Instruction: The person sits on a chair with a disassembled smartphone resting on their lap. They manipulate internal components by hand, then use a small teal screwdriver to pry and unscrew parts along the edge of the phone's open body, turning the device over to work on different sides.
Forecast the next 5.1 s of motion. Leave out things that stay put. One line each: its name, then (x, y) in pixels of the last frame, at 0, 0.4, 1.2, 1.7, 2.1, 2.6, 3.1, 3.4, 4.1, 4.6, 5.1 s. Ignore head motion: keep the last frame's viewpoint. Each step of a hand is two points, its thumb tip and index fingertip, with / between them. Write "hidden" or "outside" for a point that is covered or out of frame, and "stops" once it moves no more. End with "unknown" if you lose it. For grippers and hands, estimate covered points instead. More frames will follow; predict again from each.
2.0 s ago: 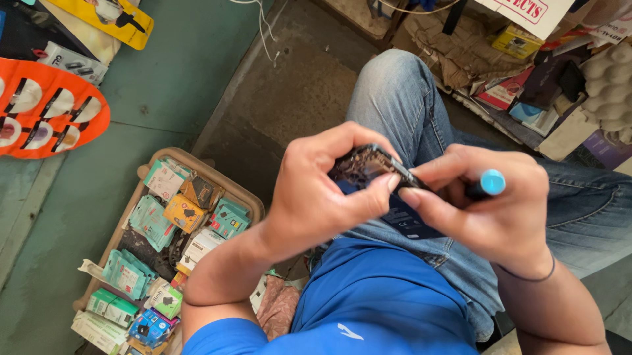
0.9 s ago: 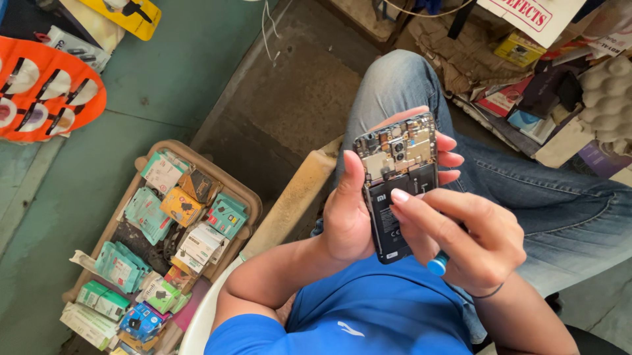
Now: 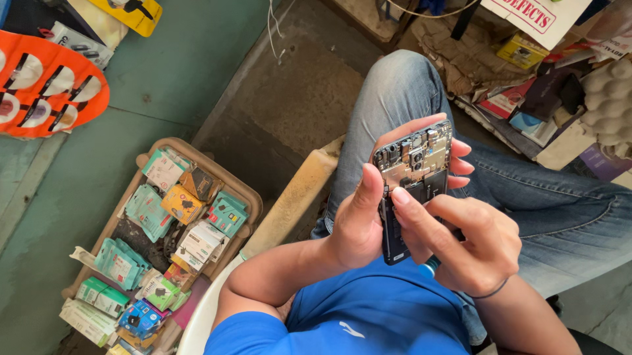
opened Mi smartphone: (412, 189) (412, 194) (421, 199) (425, 201) (425, 199) (444, 190) (448, 189) (450, 188) (446, 184) stops
small teal screwdriver: (434, 261) (458, 240) (473, 237) (482, 241) (489, 218) (499, 226) (505, 226) (504, 226) (499, 220) stops
left hand: (360, 168)/(432, 129) (360, 175)/(432, 139) (369, 177)/(444, 142) (375, 178)/(449, 146) (371, 177)/(451, 147) (406, 191)/(410, 175) (406, 189)/(414, 166) (405, 189)/(414, 162) (418, 190)/(420, 157) (420, 180)/(417, 155) (420, 182)/(413, 162)
right hand: (410, 221)/(405, 198) (408, 212)/(398, 204) (428, 220)/(404, 208) (441, 229)/(413, 212) (431, 219)/(459, 177) (432, 211)/(449, 178) (435, 209)/(455, 176) (435, 207)/(453, 177) (435, 200)/(449, 173) stops

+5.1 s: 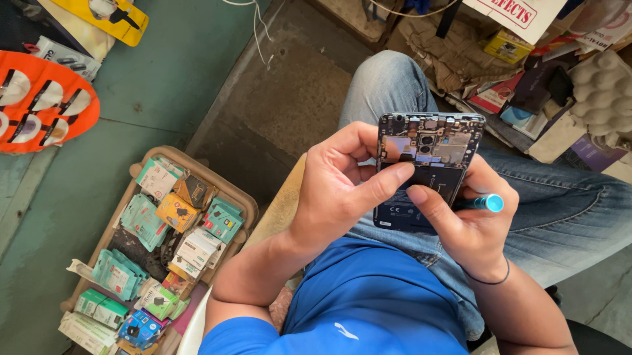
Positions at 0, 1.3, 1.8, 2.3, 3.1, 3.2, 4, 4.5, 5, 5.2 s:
left hand: (402, 171)/(394, 151) (422, 171)/(420, 147) (422, 176)/(419, 148) (419, 178)/(415, 149) (425, 170)/(423, 147) (426, 170)/(425, 142) (374, 157)/(396, 142) (383, 163)/(400, 147) (382, 165)/(402, 144) (374, 168)/(398, 146)

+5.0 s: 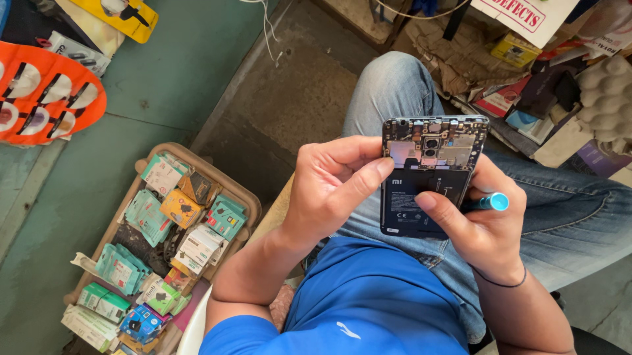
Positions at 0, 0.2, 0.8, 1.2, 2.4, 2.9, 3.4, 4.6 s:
opened Mi smartphone: (430, 177) (429, 178) (424, 177) (429, 185) (419, 182) (418, 185) (414, 176) (415, 179)
small teal screwdriver: (484, 203) (482, 204) (484, 188) (482, 179) (478, 195) (474, 182) (474, 191) (475, 202)
left hand: (383, 165)/(403, 145) (375, 168)/(399, 146) (369, 159)/(401, 144) (355, 163)/(398, 151) (369, 169)/(392, 159) (370, 171)/(390, 159) (375, 165)/(386, 152) (372, 167)/(384, 154)
right hand: (420, 196)/(432, 157) (420, 197)/(431, 158) (428, 191)/(424, 150) (440, 190)/(422, 151) (423, 199)/(419, 158) (429, 193)/(415, 155) (416, 194)/(415, 153) (411, 199)/(416, 162)

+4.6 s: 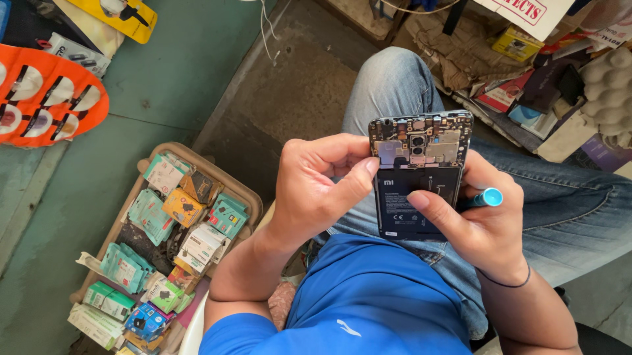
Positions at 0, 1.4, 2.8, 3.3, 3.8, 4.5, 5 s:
opened Mi smartphone: (418, 176) (379, 109) (384, 106) (387, 113) (394, 116) (391, 111) (395, 110)
small teal screwdriver: (479, 199) (482, 203) (390, 176) (396, 168) (401, 173) (400, 160) (402, 158)
left hand: (373, 163)/(386, 150) (327, 89)/(407, 87) (334, 88)/(404, 85) (341, 90)/(409, 88) (347, 91)/(422, 98) (344, 89)/(409, 86) (348, 88)/(414, 87)
right hand: (414, 196)/(419, 159) (457, 196)/(547, 171) (372, 180)/(410, 162) (370, 176)/(389, 151) (388, 176)/(429, 156) (382, 169)/(435, 141) (378, 177)/(418, 149)

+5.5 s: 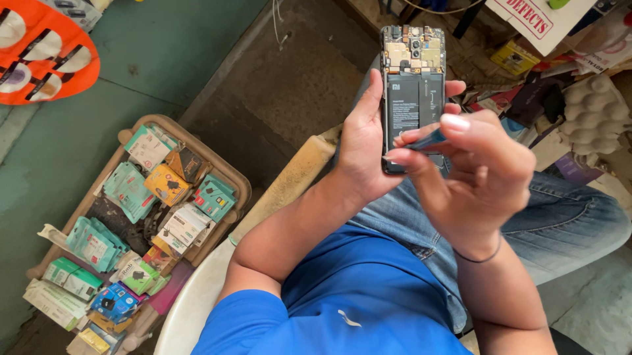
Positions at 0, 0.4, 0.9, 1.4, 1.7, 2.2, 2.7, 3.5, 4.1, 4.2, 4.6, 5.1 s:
opened Mi smartphone: (414, 99) (415, 99) (414, 98) (417, 98) (419, 98) (422, 98) (421, 97) (419, 99) (414, 102) (413, 101) (411, 99) (400, 94)
small teal screwdriver: (428, 141) (430, 144) (425, 143) (430, 152) (434, 149) (440, 140) (479, 150) (480, 170) (453, 154) (455, 151) (450, 162) (446, 132)
left hand: (371, 71)/(439, 82) (369, 68)/(438, 77) (368, 69)/(437, 78) (372, 68)/(443, 80) (373, 64)/(446, 77) (374, 64)/(451, 81) (372, 62)/(449, 78) (370, 65)/(451, 79) (368, 69)/(440, 76) (366, 69)/(438, 75) (362, 68)/(439, 73) (353, 63)/(426, 67)
right hand: (401, 156)/(461, 123) (410, 154)/(469, 123) (402, 164)/(467, 136) (404, 161)/(478, 135) (399, 163)/(482, 133) (411, 155)/(489, 130) (448, 157)/(544, 145) (443, 162)/(537, 164) (427, 163)/(508, 139) (419, 163)/(504, 143) (428, 161)/(499, 151) (418, 147)/(497, 111)

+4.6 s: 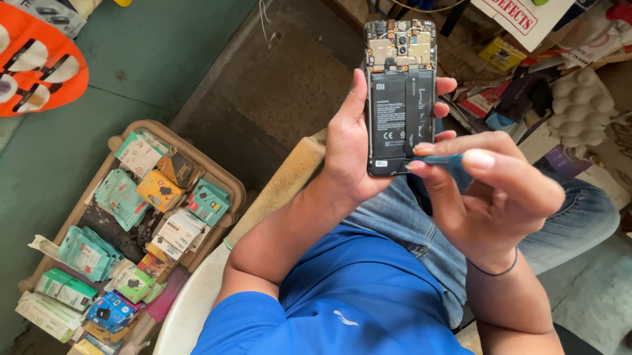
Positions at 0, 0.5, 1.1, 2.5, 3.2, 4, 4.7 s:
opened Mi smartphone: (401, 99) (390, 94) (389, 91) (375, 82) (369, 82) stops
small teal screwdriver: (441, 161) (436, 132) (422, 129) (413, 118) (402, 119) (402, 107) (433, 94)
left hand: (352, 69)/(428, 73) (342, 64)/(415, 67) (340, 60)/(415, 65) (327, 51)/(402, 51) (324, 51)/(394, 47) (320, 49)/(391, 43) (322, 49)/(395, 49)
right hand: (420, 161)/(490, 149) (409, 147)/(486, 110) (402, 152)/(462, 110) (393, 135)/(436, 95) (389, 137)/(426, 100) (380, 135)/(430, 94) (408, 119)/(455, 73)

